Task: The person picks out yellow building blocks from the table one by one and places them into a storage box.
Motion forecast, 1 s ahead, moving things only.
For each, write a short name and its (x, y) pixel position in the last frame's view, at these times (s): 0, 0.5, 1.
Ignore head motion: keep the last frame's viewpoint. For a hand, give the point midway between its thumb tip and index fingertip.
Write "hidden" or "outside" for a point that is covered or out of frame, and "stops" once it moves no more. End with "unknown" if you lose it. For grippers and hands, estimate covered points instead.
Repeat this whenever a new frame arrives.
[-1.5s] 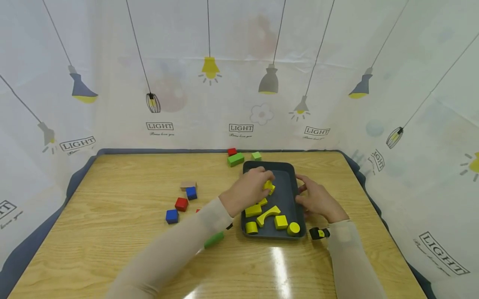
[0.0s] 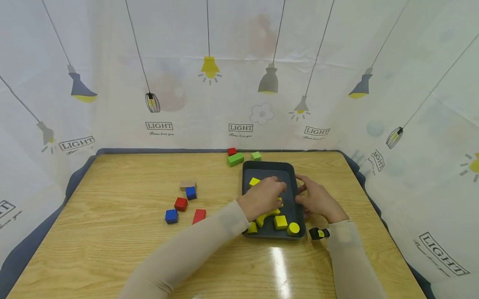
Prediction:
small yellow block: (254, 182) (254, 182) (268, 190)
left hand: (282, 195) (280, 193) (271, 192)

